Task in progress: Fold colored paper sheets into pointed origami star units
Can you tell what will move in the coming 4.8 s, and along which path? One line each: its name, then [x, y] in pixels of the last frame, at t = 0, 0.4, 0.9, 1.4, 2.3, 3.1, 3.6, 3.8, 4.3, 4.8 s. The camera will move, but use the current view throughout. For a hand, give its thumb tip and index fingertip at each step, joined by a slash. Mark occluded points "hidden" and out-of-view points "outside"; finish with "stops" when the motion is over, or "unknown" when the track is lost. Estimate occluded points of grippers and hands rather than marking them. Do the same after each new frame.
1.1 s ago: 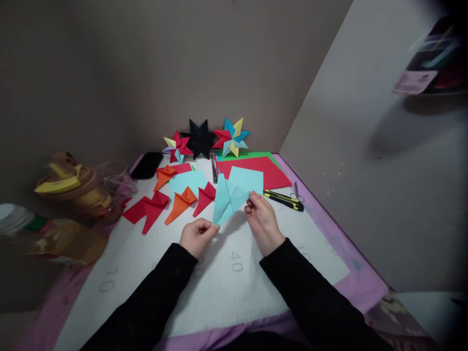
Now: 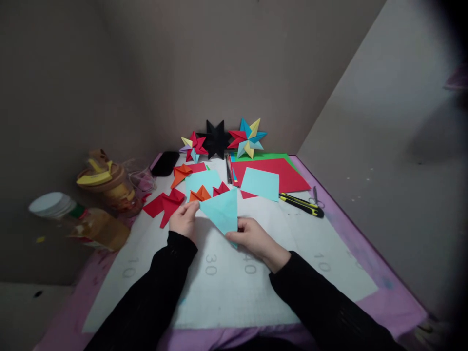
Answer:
light blue folded origami paper: [223, 210] [224, 203] [228, 204] [226, 203] [226, 222] [232, 220] [233, 220] [233, 220] [233, 214] [235, 207]
left hand: [197, 201]/[196, 202] [209, 205]/[205, 197] [215, 210]/[207, 199] [209, 207]/[205, 195] [222, 215]/[218, 207] [223, 221]/[224, 215] [222, 228]/[228, 218] [223, 230]/[227, 221] [219, 226]/[225, 220] [218, 220]/[216, 219]
right hand: [227, 236]/[230, 238] [232, 222]/[233, 223] [249, 214]/[244, 207] [246, 210]/[246, 216] [235, 223]/[229, 218] [241, 221]/[239, 218] [241, 223]/[240, 219] [241, 223]/[239, 220] [242, 221]/[240, 218] [246, 216]/[248, 215]

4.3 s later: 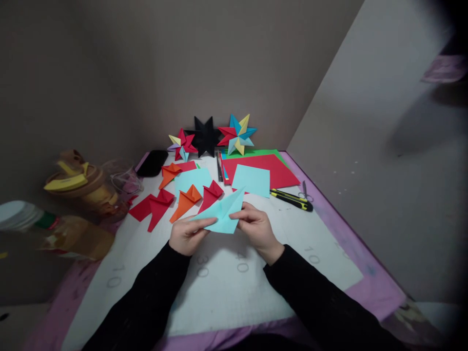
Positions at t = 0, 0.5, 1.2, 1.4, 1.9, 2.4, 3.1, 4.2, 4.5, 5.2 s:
light blue folded origami paper: [223, 214] [225, 207] [225, 207] [225, 206] [221, 214] [214, 215] [214, 216] [216, 216] [220, 220] [226, 214]
left hand: [210, 227]/[216, 220] [208, 221]/[205, 220] [211, 222]/[209, 222] [211, 219]/[203, 225] [219, 227]/[213, 211] [216, 220]/[211, 220] [219, 221]/[213, 221] [221, 222]/[216, 226] [225, 227]/[219, 233] [219, 226]/[215, 209]
right hand: [232, 221]/[230, 218] [236, 215]/[239, 214] [235, 212]/[238, 214] [234, 213]/[239, 216] [227, 219]/[235, 207] [226, 217]/[227, 217] [236, 207]/[233, 215] [224, 219]/[232, 226] [223, 220]/[231, 225] [232, 213]/[233, 215]

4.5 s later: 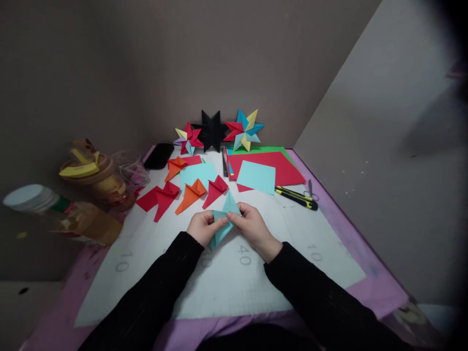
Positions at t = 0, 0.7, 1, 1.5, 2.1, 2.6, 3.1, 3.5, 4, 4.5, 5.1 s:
light blue folded origami paper: [225, 214] [231, 208] [231, 209] [232, 209] [236, 198] [224, 206] [229, 203] [229, 204] [222, 207] [230, 203] [224, 208]
left hand: [229, 220]/[223, 226] [224, 219]/[221, 203] [216, 219]/[210, 211] [218, 219]/[212, 219] [208, 203]/[197, 198] [222, 210]/[219, 216] [191, 193]/[191, 192] [204, 199]/[201, 205] [221, 208]/[219, 208] [189, 192]/[189, 194] [226, 211]/[223, 211]
right hand: [228, 213]/[235, 218] [237, 207]/[238, 209] [242, 210]/[245, 209] [240, 210]/[242, 210] [240, 201]/[240, 204] [229, 211]/[231, 213] [234, 208]/[236, 208] [232, 209]/[236, 212] [227, 212]/[227, 212] [234, 208]/[236, 206] [233, 206]/[235, 206]

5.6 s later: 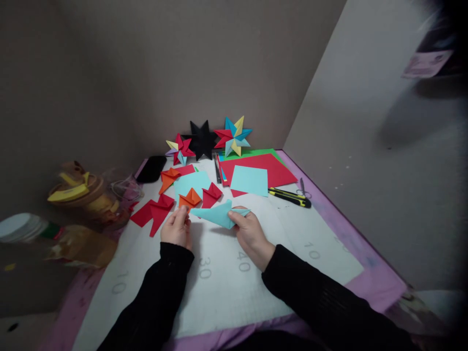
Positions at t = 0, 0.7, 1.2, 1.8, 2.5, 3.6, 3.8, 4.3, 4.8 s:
light blue folded origami paper: [219, 214] [212, 213] [206, 208] [207, 209] [215, 205] [217, 216] [223, 216] [226, 218] [222, 221]
left hand: [186, 206]/[187, 209] [220, 224]/[217, 225] [212, 217]/[206, 227] [215, 216]/[213, 223] [183, 203]/[186, 201] [204, 214]/[203, 209] [204, 215]/[205, 211] [210, 222]/[211, 211] [200, 214]/[200, 223]
right hand: [229, 212]/[233, 214] [225, 217]/[229, 221] [238, 204]/[238, 203] [218, 220]/[221, 222] [225, 217]/[233, 222] [232, 221]/[223, 205] [232, 212]/[231, 208] [229, 216]/[230, 214] [228, 220]/[227, 218]

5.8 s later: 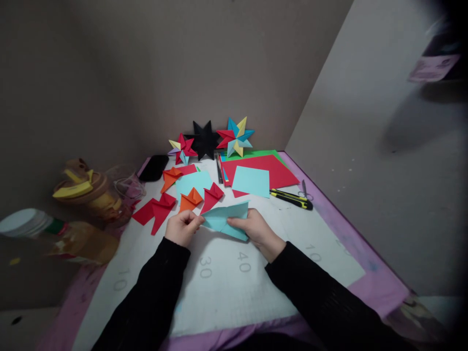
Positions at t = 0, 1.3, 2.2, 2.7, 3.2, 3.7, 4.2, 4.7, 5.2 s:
light blue folded origami paper: [226, 218] [214, 214] [213, 219] [214, 220] [218, 228] [221, 231] stops
left hand: [203, 216]/[198, 226] [210, 213]/[200, 223] [219, 221]/[216, 223] [214, 217]/[206, 228] [222, 223]/[219, 225] [219, 223]/[214, 222] [221, 225]/[209, 222] stops
right hand: [228, 220]/[226, 213] [225, 219]/[218, 222] [220, 227]/[216, 226] [220, 228]/[222, 229] [222, 223]/[225, 227] [226, 223]/[227, 226] [229, 224]/[227, 224] stops

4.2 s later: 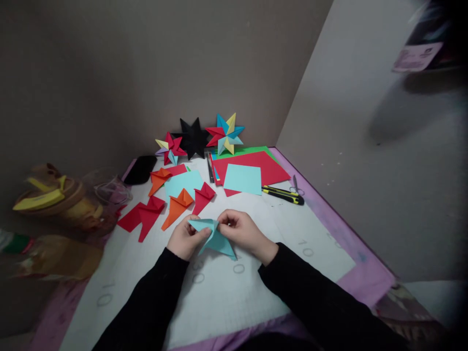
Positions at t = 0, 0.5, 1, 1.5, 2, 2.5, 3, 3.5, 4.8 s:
light blue folded origami paper: [213, 236] [214, 235] [214, 235] [217, 232] [215, 237] [217, 237] [212, 227] [216, 214] [216, 218]
left hand: [212, 228]/[200, 226] [212, 229]/[198, 225] [212, 229]/[199, 226] [208, 229]/[203, 218] [210, 236]/[214, 226] [215, 245]/[222, 225] [214, 234]/[216, 217] [209, 235]/[213, 221] [208, 233]/[215, 228]
right hand: [220, 227]/[218, 227] [221, 225]/[221, 229] [222, 227]/[220, 228] [225, 222]/[223, 226] [220, 230]/[216, 232] [219, 229]/[217, 231] [220, 236]/[209, 230] [219, 227]/[215, 228] [219, 230]/[211, 229]

